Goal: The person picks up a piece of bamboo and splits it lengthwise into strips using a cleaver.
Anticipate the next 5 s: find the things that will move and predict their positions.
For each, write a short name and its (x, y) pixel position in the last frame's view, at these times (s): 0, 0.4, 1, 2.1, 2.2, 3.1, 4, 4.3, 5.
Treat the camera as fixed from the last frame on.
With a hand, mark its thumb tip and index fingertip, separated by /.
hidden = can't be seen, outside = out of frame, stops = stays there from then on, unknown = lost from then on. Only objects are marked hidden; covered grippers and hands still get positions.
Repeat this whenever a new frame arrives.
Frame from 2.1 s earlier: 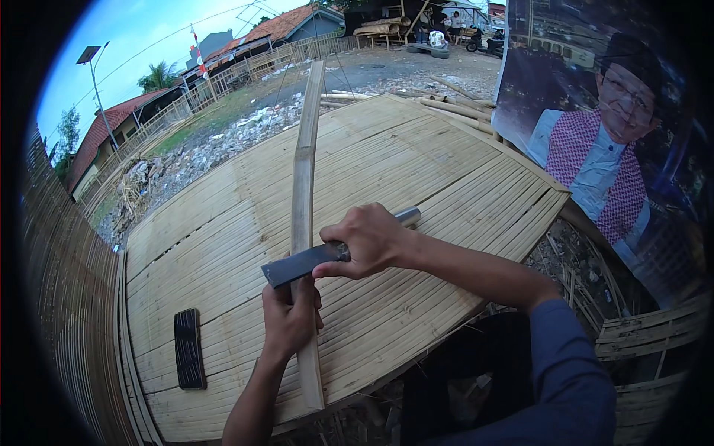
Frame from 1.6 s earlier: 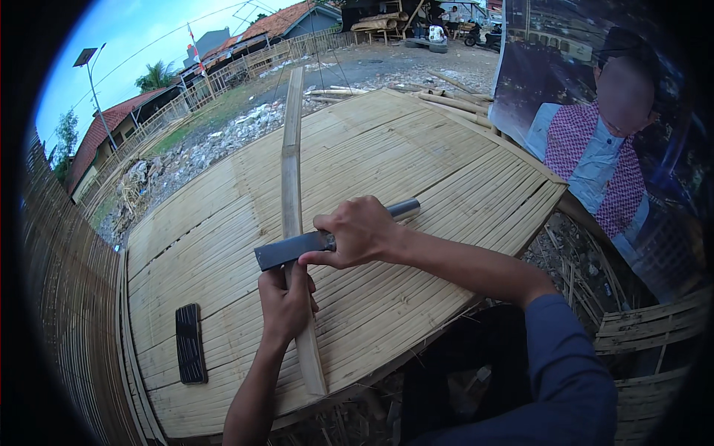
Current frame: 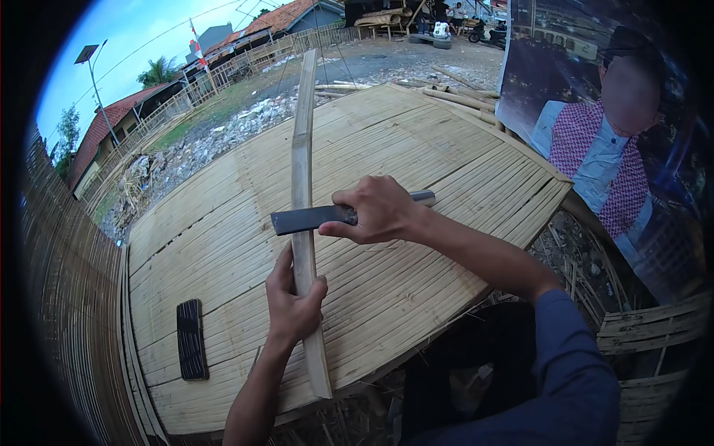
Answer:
bamboo strip: (301, 201) (303, 202) (308, 210) (310, 209) (311, 203) (310, 206) stops
cleaver with metal handle: (344, 215) (346, 218) (350, 231) (342, 244) (348, 219) (345, 233) (343, 245) (345, 249) (340, 225)
left hand: (319, 277)/(309, 247) (321, 278)/(310, 248) (327, 281)/(318, 246) (326, 277)/(321, 252) stops
right hand: (319, 232)/(354, 214) (325, 239)/(357, 216) (335, 256)/(357, 223) (328, 271)/(351, 233) (328, 245)/(353, 211) (326, 265)/(353, 229) (329, 274)/(354, 236) (332, 275)/(355, 236) (322, 249)/(354, 217)

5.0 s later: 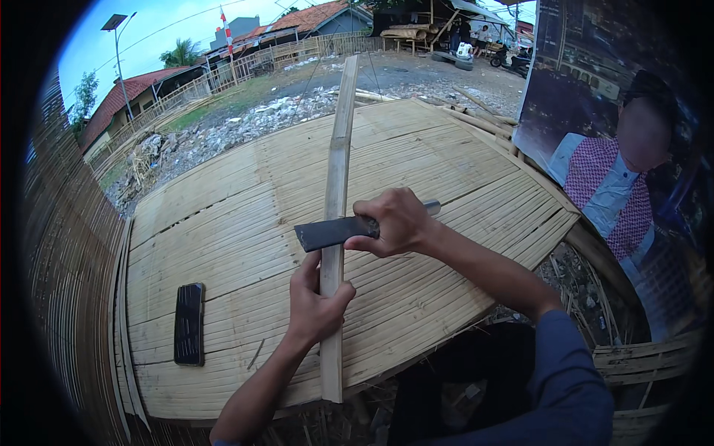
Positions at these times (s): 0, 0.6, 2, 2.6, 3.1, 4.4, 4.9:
bamboo strip: (335, 210) (335, 204) (351, 224) (342, 214) (323, 210) (330, 220) (339, 222)
cleaver with metal handle: (363, 227) (362, 220) (392, 196) (369, 229) (358, 269) (359, 268) (367, 246)
left hand: (346, 282)/(340, 251) (346, 282)/(339, 250) (351, 292)/(338, 234) (339, 270)/(344, 242) (304, 241)/(322, 271) (312, 238)/(332, 267) (329, 243)/(345, 272)
right hand: (343, 249)/(376, 221) (340, 235)/(372, 217) (375, 216)/(396, 191) (349, 250)/(374, 221) (346, 296)/(368, 255) (345, 299)/(370, 255) (350, 270)/(377, 237)

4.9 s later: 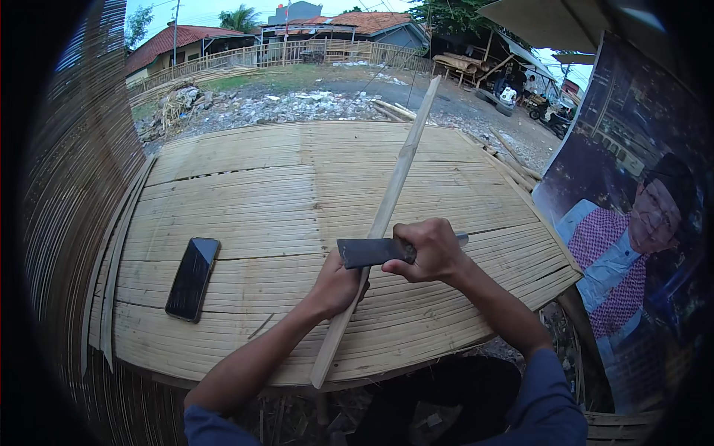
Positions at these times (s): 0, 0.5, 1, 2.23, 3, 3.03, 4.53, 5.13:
bamboo strip: (380, 221) (382, 218) (346, 195) (369, 177) (419, 181) (416, 179) (392, 177) (382, 178)
cleaver with metal handle: (398, 250) (404, 250) (410, 227) (411, 210) (410, 248) (410, 247) (404, 233) (399, 233)
left hand: (365, 237)/(371, 268) (362, 231)/(368, 263) (331, 208)/(348, 224) (355, 206)/(354, 193) (397, 246)/(389, 212) (398, 247)/(389, 211) (381, 233)/(374, 215) (379, 232)/(368, 216)
right hand: (379, 266)/(407, 245) (383, 266)/(407, 246) (389, 239)/(419, 229) (392, 218)/(414, 209) (391, 264)/(403, 238) (392, 263)/(405, 238) (381, 245)/(412, 234) (375, 246)/(412, 234)

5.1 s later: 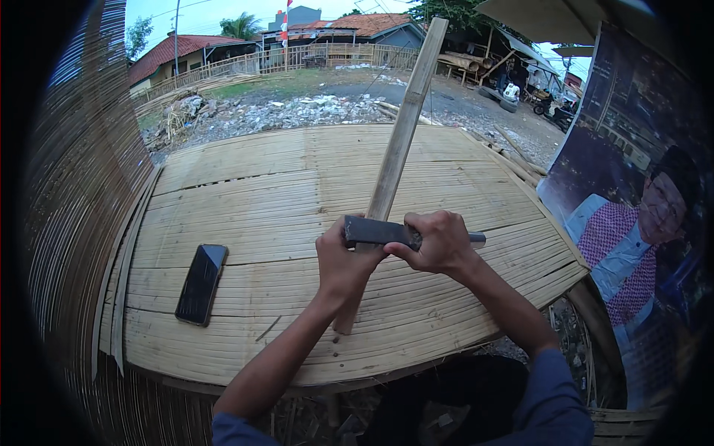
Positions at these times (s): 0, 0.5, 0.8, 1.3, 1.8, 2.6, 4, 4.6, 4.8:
bamboo strip: (387, 181) (390, 192) (391, 191) (390, 189) (397, 192) (396, 181) (402, 195) (403, 194) (408, 191)
cleaver with metal handle: (406, 235) (406, 234) (406, 239) (404, 239) (414, 233) (411, 233) (416, 242) (411, 247) (421, 226)
left hand: (386, 235)/(375, 219) (392, 240)/(387, 234) (392, 245)/(387, 233) (395, 243)/(391, 225) (398, 242)/(398, 242) (400, 246)/(394, 243) (382, 228)/(394, 244) (385, 231)/(396, 248) (386, 232)/(398, 248)
right hand: (383, 249)/(420, 236) (386, 246)/(416, 234) (386, 253)/(415, 237) (386, 256)/(415, 237) (395, 246)/(423, 234) (391, 254)/(423, 234) (398, 246)/(426, 232) (395, 253)/(423, 237) (401, 236)/(424, 226)

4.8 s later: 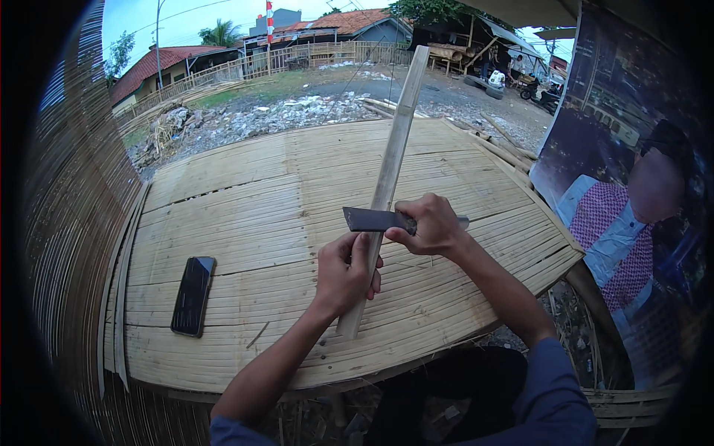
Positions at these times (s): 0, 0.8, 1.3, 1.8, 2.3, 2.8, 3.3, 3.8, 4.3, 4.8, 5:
bamboo strip: (385, 190) (386, 186) (392, 186) (394, 174) (392, 186) (397, 178) (405, 191) (400, 193) (412, 189) (405, 191) (390, 194)
cleaver with metal handle: (402, 223) (403, 219) (400, 237) (417, 193) (408, 220) (420, 199) (419, 218) (413, 222) (433, 202) (447, 173) (448, 169)
left hand: (366, 232)/(380, 247) (371, 236)/(380, 249) (368, 236)/(377, 252) (374, 236)/(383, 254) (372, 242)/(379, 258) (373, 238)/(381, 257) (375, 245)/(381, 265) (372, 245)/(379, 262) (380, 252)/(385, 271) (377, 246)/(382, 261) (372, 246)/(368, 256)
right hand: (380, 235)/(406, 223) (381, 242)/(410, 222) (383, 247)/(407, 224) (394, 212)/(423, 201) (395, 220)/(420, 206) (410, 198)/(430, 193) (408, 225)/(424, 207) (400, 230)/(419, 208) (422, 200)/(441, 188) (437, 167)/(446, 179) (435, 167)/(442, 177)

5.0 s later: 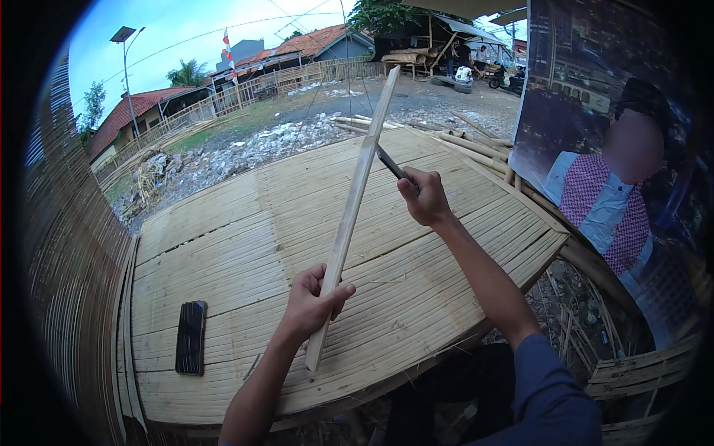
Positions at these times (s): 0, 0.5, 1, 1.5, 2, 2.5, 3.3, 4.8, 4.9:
bamboo strip: (350, 216) (326, 198) (355, 232) (317, 271) (341, 290) (369, 300) (368, 356) (365, 365) (363, 365)
cleaver with metal handle: (406, 180) (411, 183) (407, 290) (409, 369) (412, 382) (430, 414) (425, 430) (412, 437) (410, 436)
left hand: (341, 270)/(340, 280) (327, 265)/(334, 251) (359, 366)/(350, 344) (384, 401)/(361, 382) (348, 384)/(365, 385) (363, 398)/(381, 389) (370, 435)/(375, 432) (351, 426)/(380, 440) (348, 430)/(378, 441)
right hand: (391, 181)/(403, 188) (391, 186)/(408, 181) (391, 319)/(394, 272) (404, 406)/(393, 347) (405, 421)/(415, 359) outside/(420, 389) outside/(426, 415) outside/(409, 428) outside/(409, 427)

